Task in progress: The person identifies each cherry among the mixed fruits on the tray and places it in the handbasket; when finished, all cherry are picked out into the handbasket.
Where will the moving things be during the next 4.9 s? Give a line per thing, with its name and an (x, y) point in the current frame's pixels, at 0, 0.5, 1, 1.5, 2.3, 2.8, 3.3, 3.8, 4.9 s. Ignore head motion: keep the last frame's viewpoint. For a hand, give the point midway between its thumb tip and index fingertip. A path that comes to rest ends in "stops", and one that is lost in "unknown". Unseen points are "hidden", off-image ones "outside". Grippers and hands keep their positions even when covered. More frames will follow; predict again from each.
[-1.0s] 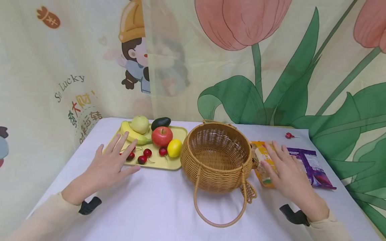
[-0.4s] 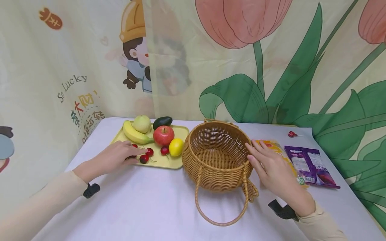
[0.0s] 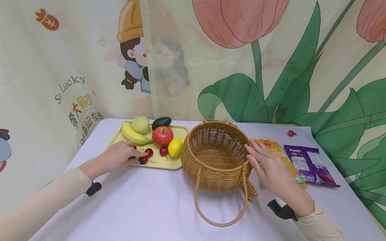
dark red cherry: (143, 160) (144, 160) (147, 158) (146, 158) (155, 134) (196, 122) (232, 136) (235, 148) hidden
left hand: (142, 161) (143, 163) (145, 162) (145, 161) (154, 137) (196, 125) (233, 138) (236, 151) (233, 158)

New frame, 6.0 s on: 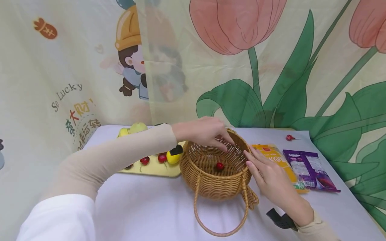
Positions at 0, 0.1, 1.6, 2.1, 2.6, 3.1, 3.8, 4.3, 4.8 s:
bright red cherry: (119, 166) (119, 166) (119, 166) (115, 166) (115, 166) (114, 165) (124, 139) (172, 127) (209, 132)
left hand: (229, 149) (220, 146) (120, 164) (117, 167) (116, 168) (115, 167) (125, 143) (172, 130) (211, 136)

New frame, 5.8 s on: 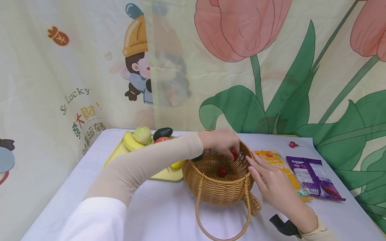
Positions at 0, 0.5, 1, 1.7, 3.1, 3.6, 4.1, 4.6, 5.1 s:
bright red cherry: (234, 156) (233, 161) (231, 170) (231, 173) stops
left hand: (235, 161) (234, 166) (235, 165) (239, 163) (151, 150) (129, 167) (132, 170) stops

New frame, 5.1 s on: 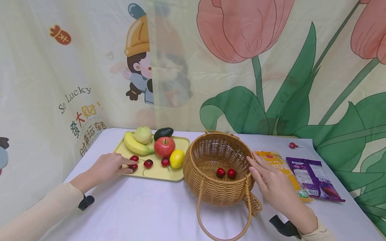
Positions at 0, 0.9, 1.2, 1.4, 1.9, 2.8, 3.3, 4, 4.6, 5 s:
dark red cherry: (133, 167) (131, 150) (149, 137) (167, 133) (206, 133) (231, 153) (233, 159) (219, 162) stops
left hand: (132, 170) (131, 154) (149, 142) (167, 137) (206, 138) (232, 156) (232, 164) (234, 162) (235, 162) (238, 161)

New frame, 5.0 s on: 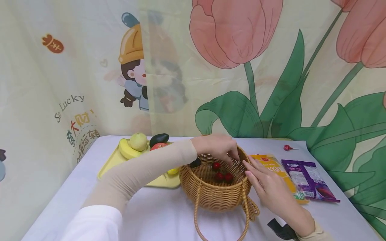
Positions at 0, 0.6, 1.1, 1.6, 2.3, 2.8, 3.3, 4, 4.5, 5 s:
red cherry: (130, 168) (130, 168) (130, 168) (130, 168) (130, 169) (129, 168) (129, 168) (129, 162) (156, 141) (202, 134)
left hand: (235, 164) (207, 152) (135, 152) (122, 168) (130, 171) (131, 171) (131, 170) (130, 165) (156, 145) (203, 139)

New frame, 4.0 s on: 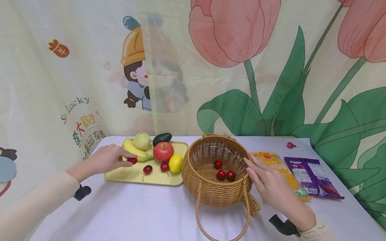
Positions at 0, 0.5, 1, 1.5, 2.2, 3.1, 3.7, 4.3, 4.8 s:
red cherry: (132, 160) (157, 139) (202, 132) (227, 144) (231, 162) (226, 169) stops
left hand: (133, 164) (158, 144) (204, 137) (228, 148) (232, 166) (231, 166) (237, 163) (228, 141) (163, 152)

